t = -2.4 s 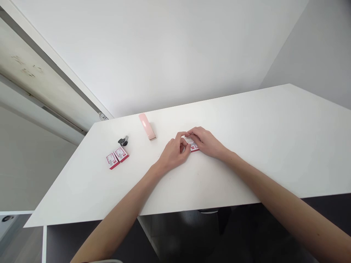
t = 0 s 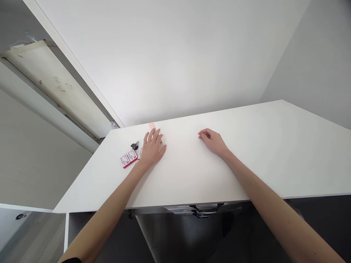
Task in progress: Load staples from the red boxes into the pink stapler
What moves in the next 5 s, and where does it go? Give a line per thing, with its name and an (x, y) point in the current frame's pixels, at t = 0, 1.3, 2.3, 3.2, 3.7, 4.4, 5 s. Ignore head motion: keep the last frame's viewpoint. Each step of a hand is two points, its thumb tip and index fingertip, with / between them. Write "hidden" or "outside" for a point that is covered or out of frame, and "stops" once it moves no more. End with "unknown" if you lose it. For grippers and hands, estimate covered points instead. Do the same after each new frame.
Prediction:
pink stapler: (153, 129) (146, 134) stops
left hand: (164, 145)/(165, 137) (158, 146)/(156, 137) (167, 148)/(169, 143) stops

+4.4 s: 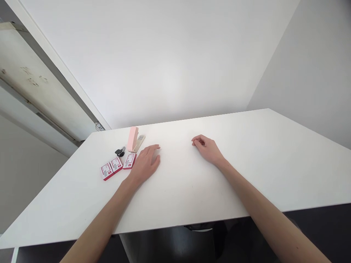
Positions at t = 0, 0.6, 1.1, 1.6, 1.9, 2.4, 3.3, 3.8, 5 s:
pink stapler: (134, 140) (134, 140) (134, 140) (134, 140) (134, 140) (133, 139) (148, 136) (187, 142) (193, 140)
left hand: (158, 156)/(160, 149) (158, 156)/(160, 149) (156, 156)/(159, 149) (149, 152)/(152, 147) (141, 148)/(138, 138) (137, 149)/(139, 142) (152, 146)/(154, 139) (180, 144)/(181, 139) (174, 138)/(175, 140)
right hand: (196, 142)/(193, 143) (196, 142)/(192, 143) (195, 142)/(192, 143) (195, 142)/(191, 143) (195, 142)/(191, 144) (195, 142)/(191, 144) (196, 142)/(192, 143) (193, 142)/(188, 138) (203, 130)/(202, 134)

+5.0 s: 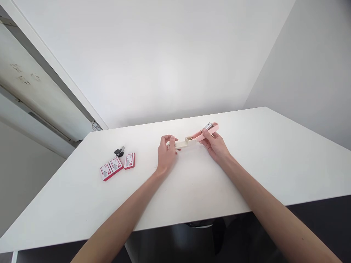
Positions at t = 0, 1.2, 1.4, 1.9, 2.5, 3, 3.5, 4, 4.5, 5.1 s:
red and white staple box: (129, 161) (129, 161) (129, 161) (129, 161) (129, 161) (129, 161) (129, 161) (135, 165) (141, 168) (181, 179)
pink stapler: (193, 139) (180, 151) stops
left hand: (174, 137)/(175, 139) (191, 145)/(189, 139) (189, 144)/(189, 140) (185, 143)/(187, 138) (174, 142)/(181, 137) (174, 142)/(180, 138) (170, 141)/(176, 137) (145, 157)/(143, 146) (147, 176)/(142, 160) (181, 183)/(178, 167)
right hand: (203, 129)/(201, 133) (185, 154)/(187, 151) (185, 153)/(186, 150) (184, 153)/(190, 152) (186, 148)/(188, 148) (188, 147)/(190, 138) (196, 136)/(195, 141) (201, 137)/(199, 141) (212, 149)/(212, 148) (207, 178)/(203, 175)

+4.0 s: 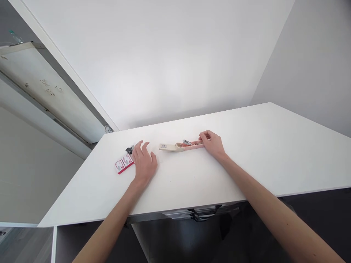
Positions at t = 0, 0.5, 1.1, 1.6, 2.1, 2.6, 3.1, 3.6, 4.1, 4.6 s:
red and white staple box: (144, 159) (149, 162) (182, 170) (194, 167) (198, 162) (202, 158) (200, 160) (197, 161) (194, 165) (156, 159)
left hand: (152, 153)/(150, 144) (154, 168)/(149, 155) (183, 174)/(179, 160) (194, 173)/(191, 157) (189, 169)/(191, 161) (191, 170)/(192, 161) (187, 166)/(188, 159) (189, 167)/(187, 159) (187, 165)/(185, 157) (153, 162)/(151, 154)
right hand: (201, 134)/(200, 138) (211, 144)/(212, 144) (205, 168)/(202, 166) (201, 172)/(201, 164) (210, 161)/(207, 159) (212, 159)/(212, 156) (209, 159)/(209, 158) (206, 164)/(202, 155) (205, 166)/(200, 159) (206, 166)/(202, 165)

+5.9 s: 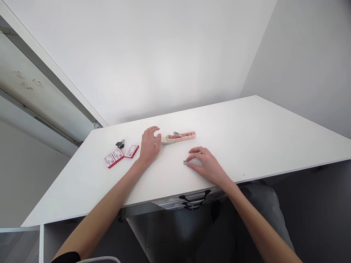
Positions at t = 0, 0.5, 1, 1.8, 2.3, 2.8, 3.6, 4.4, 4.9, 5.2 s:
pink stapler: (173, 138) (174, 138) (176, 138) (175, 137) (175, 137) (176, 138) (176, 138) (177, 140) (180, 141) (180, 141)
strip of metal staples: (185, 162) (188, 154) (193, 150) (193, 154) (181, 157) (181, 157) (181, 158) (186, 152) (186, 147) (185, 134)
left hand: (159, 136)/(160, 130) (162, 135)/(161, 133) (163, 137)/(163, 135) (163, 137)/(163, 135) (164, 137)/(164, 136) (163, 137)/(163, 136) (164, 138)/(164, 136) (165, 139)/(166, 140) (170, 146)/(170, 142) (170, 146)/(170, 142)
right hand: (187, 163)/(187, 163) (191, 154)/(191, 156) (195, 149)/(195, 151) (196, 150)/(196, 151) (183, 173)/(181, 165) (188, 162)/(187, 165) (182, 158)/(181, 159) (186, 152)/(186, 155) (188, 147)/(187, 148) (186, 132)/(188, 134)

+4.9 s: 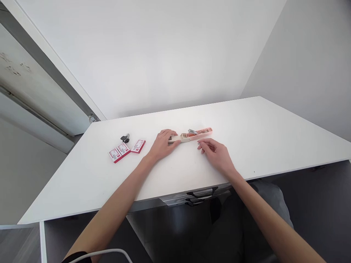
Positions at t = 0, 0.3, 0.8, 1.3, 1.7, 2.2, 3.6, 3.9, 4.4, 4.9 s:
strip of metal staples: (199, 142) (199, 128) (194, 110) (204, 106) (196, 118) (194, 122) (190, 127) stops
right hand: (201, 141)/(198, 143) (200, 127)/(200, 129) (196, 109)/(195, 112) (208, 107)/(205, 108) (197, 115)/(196, 120) (196, 125)/(193, 124) (194, 128)/(190, 130) stops

